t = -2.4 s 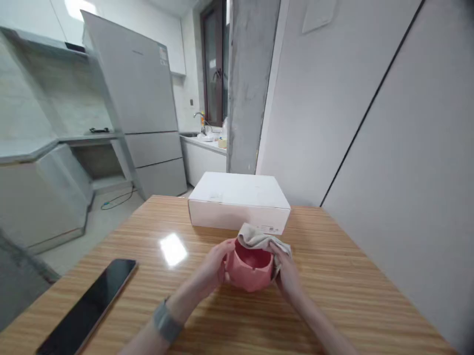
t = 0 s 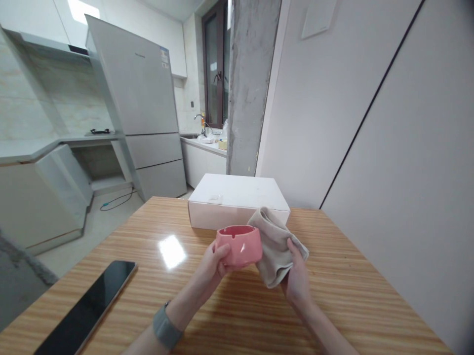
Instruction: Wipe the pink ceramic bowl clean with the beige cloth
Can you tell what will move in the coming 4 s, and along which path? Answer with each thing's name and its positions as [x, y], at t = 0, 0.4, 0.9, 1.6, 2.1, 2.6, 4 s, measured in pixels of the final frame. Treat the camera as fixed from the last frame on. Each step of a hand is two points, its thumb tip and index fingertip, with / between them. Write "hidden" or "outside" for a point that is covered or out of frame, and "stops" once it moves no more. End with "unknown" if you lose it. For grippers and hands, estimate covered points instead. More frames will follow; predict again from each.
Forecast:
pink ceramic bowl: [239, 246] [247, 253] [247, 249] [239, 253] [247, 248] [241, 253] [251, 249]
beige cloth: [276, 247] [270, 253] [270, 251] [265, 258] [271, 255] [266, 256] [272, 261]
left hand: [231, 244]/[237, 232] [233, 243]/[246, 239] [227, 235]/[244, 236] [235, 243]/[231, 238] [235, 243]/[237, 234] [245, 255]/[229, 230] [239, 249]/[237, 233]
right hand: [285, 239]/[275, 234] [273, 243]/[259, 235] [273, 245]/[264, 239] [266, 257]/[258, 246] [274, 241]/[262, 233] [265, 262]/[262, 253] [276, 240]/[264, 235]

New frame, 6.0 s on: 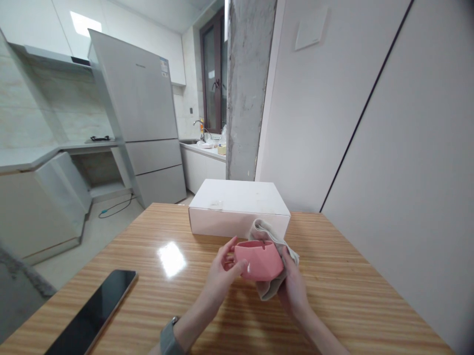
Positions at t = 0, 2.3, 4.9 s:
pink ceramic bowl: [258, 260] [249, 262] [246, 259]
beige cloth: [277, 251] [272, 261] [270, 263]
left hand: [244, 258]/[237, 239] [237, 254]/[240, 246] [234, 248]/[233, 238]
right hand: [282, 244]/[269, 237] [273, 253]/[263, 246] [274, 254]/[266, 248]

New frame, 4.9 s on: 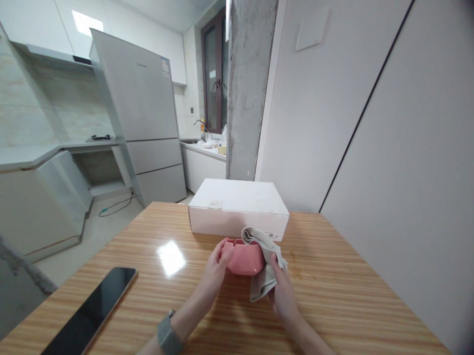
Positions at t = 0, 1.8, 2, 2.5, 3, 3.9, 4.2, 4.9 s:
pink ceramic bowl: [244, 257] [245, 264] [247, 277] [240, 257] [232, 248] [239, 251] [242, 255] [244, 256]
beige cloth: [268, 261] [272, 257] [271, 256] [269, 262] [256, 260] [263, 263] stops
left hand: [233, 246]/[232, 237] [232, 249]/[257, 258] [236, 274]/[257, 271] [217, 240]/[249, 260] [235, 252]/[228, 234] [250, 265]/[227, 234] [239, 253]/[229, 237] [248, 267]/[235, 234]
right hand: [272, 253]/[265, 247] [273, 261]/[267, 255] [274, 259]/[266, 255] [275, 251]/[261, 246] [264, 252]/[251, 247] stops

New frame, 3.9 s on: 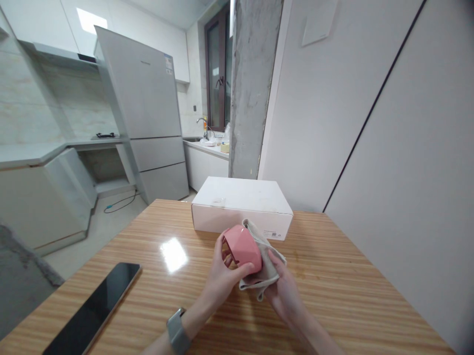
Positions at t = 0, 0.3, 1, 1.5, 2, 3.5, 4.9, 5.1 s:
pink ceramic bowl: [242, 249] [245, 253] [247, 254] [246, 254] [245, 253] [248, 256] [252, 261] [251, 261]
left hand: [253, 264]/[229, 232] [242, 251]/[232, 235] [251, 265]/[238, 232] [256, 278]/[238, 231] [249, 265]/[235, 231] [251, 265]/[236, 230] [260, 283]/[245, 236] [257, 276]/[243, 238]
right hand: [265, 251]/[254, 247] [266, 250]/[254, 250] [266, 250]/[256, 247] [267, 252]/[255, 249] [268, 253]/[256, 250] [268, 251]/[258, 248] [272, 254]/[259, 248] [270, 259]/[262, 253]

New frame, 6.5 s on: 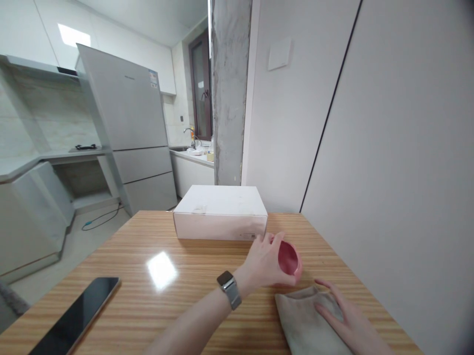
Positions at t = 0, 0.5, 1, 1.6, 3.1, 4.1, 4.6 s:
pink ceramic bowl: [287, 261] [296, 266] [288, 264] [288, 264] [288, 264] [288, 264] [279, 264]
beige cloth: [311, 321] [315, 325] [325, 340] stops
left hand: [299, 284]/[286, 235] [312, 280]/[296, 241] [237, 304]/[244, 302] [212, 334]/[215, 349] [213, 334]/[214, 349] [276, 292]/[269, 265] [291, 273]/[275, 247]
right hand: [319, 303]/[315, 282] [326, 300]/[324, 284] [256, 301]/[249, 302] [235, 321]/[234, 339] [235, 327]/[235, 345] [241, 335]/[239, 350] [239, 330]/[235, 342]

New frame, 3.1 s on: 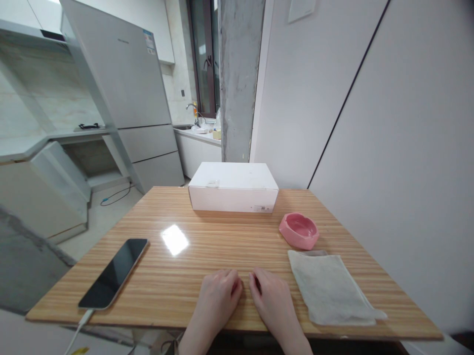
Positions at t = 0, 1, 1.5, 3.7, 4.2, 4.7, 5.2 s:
pink ceramic bowl: [298, 231] [298, 231] [291, 230] [184, 217] stops
beige cloth: [330, 288] [330, 288] [330, 288] [168, 268] stops
left hand: [234, 279]/[236, 289] [291, 249]/[285, 229] [302, 236]/[287, 216] [148, 262]/[145, 263] [232, 272]/[235, 279] [232, 275]/[235, 282] [232, 276]/[235, 282]
right hand: [252, 275]/[252, 287] [257, 282]/[255, 291] [255, 278]/[252, 286] [265, 291]/[266, 307] [252, 266]/[254, 279] [252, 269]/[254, 283] [252, 271]/[254, 283]

